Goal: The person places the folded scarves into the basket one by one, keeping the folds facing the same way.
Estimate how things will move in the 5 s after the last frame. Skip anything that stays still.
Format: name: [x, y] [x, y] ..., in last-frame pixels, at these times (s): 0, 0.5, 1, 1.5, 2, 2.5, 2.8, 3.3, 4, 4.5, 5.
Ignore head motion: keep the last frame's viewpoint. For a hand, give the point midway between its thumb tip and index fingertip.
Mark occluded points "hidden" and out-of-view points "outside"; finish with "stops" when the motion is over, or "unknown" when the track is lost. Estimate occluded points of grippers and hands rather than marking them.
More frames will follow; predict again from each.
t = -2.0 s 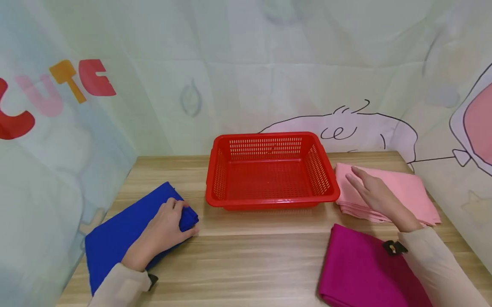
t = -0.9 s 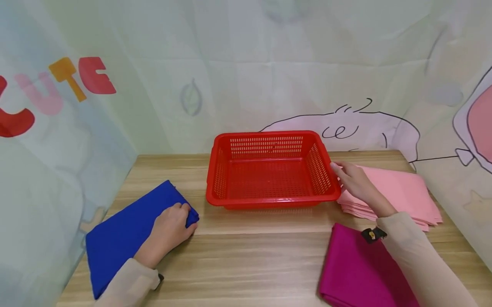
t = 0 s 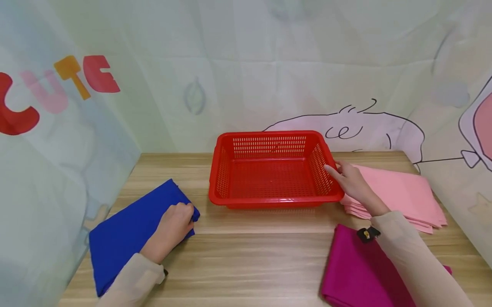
folded blue scarf: [136, 232] [137, 233] [139, 234] [141, 235] [142, 236] [143, 237] [144, 238] [145, 239] [147, 239] [149, 241] [150, 242]
left hand: [182, 216] [182, 219] [183, 222] [184, 225] [185, 228] [187, 231] [187, 233] [188, 237] [190, 239] [191, 243] [192, 246]

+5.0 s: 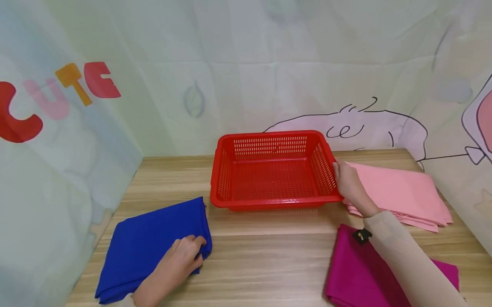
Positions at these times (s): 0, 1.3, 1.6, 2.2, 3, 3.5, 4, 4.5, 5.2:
folded blue scarf: [153, 246] [159, 249] [160, 251] [164, 253] [168, 255] [171, 257] [174, 259] [179, 261] [182, 262]
left hand: [195, 248] [198, 258] [199, 262] [202, 268] [206, 273] [210, 276] [214, 277] [220, 277] [225, 278]

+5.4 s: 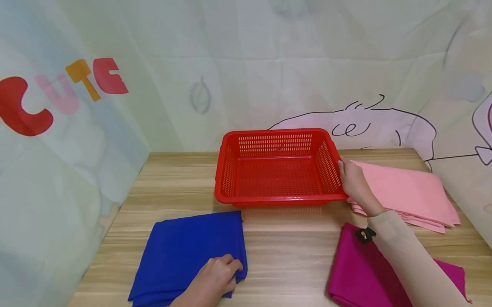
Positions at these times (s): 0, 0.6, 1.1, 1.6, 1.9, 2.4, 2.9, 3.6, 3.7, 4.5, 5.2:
folded blue scarf: [189, 257] [194, 257] [198, 258] [202, 259] [205, 258] [207, 259] [210, 259] [216, 259] [216, 259] [220, 259] [224, 260]
left hand: [231, 273] [236, 274] [240, 275] [244, 275] [247, 276] [249, 276] [252, 276] [258, 276] [258, 276] [263, 278] [266, 278]

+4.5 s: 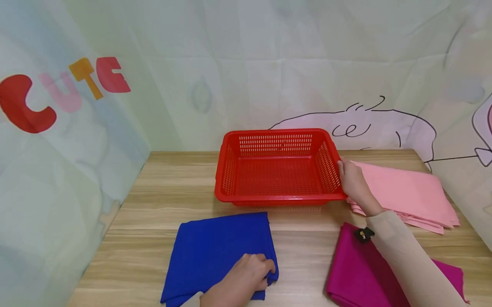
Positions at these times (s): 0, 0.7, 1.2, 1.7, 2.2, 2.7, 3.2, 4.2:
folded blue scarf: [220, 258] [223, 258] [226, 258] [230, 259] [232, 259] [232, 259] [237, 259] [245, 261]
left hand: [262, 276] [265, 276] [269, 278] [273, 281] [275, 282] [276, 283] [279, 286] [286, 290]

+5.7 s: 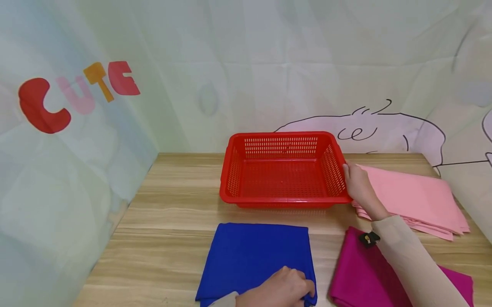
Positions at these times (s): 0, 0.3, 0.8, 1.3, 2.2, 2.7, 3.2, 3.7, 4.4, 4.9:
folded blue scarf: [258, 265] [261, 266] [265, 267] [268, 267] stops
left hand: [300, 299] [303, 299] [307, 300] [313, 304] [313, 303] [311, 304] [309, 303] [293, 278] [258, 241] [236, 228]
right hand: [331, 162] [331, 162] [332, 162] [332, 162] [333, 161] [343, 160] [353, 167] [355, 180] [340, 209] [317, 238]

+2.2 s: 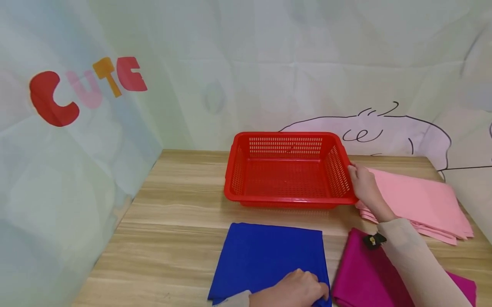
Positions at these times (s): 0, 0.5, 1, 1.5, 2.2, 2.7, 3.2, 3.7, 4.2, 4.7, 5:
left hand: [315, 302] [313, 303] [311, 302] [296, 277] [262, 240] [239, 226] [226, 224] [224, 234] stops
right hand: [338, 162] [348, 161] [358, 169] [360, 181] [344, 210] [320, 238] [309, 252] stops

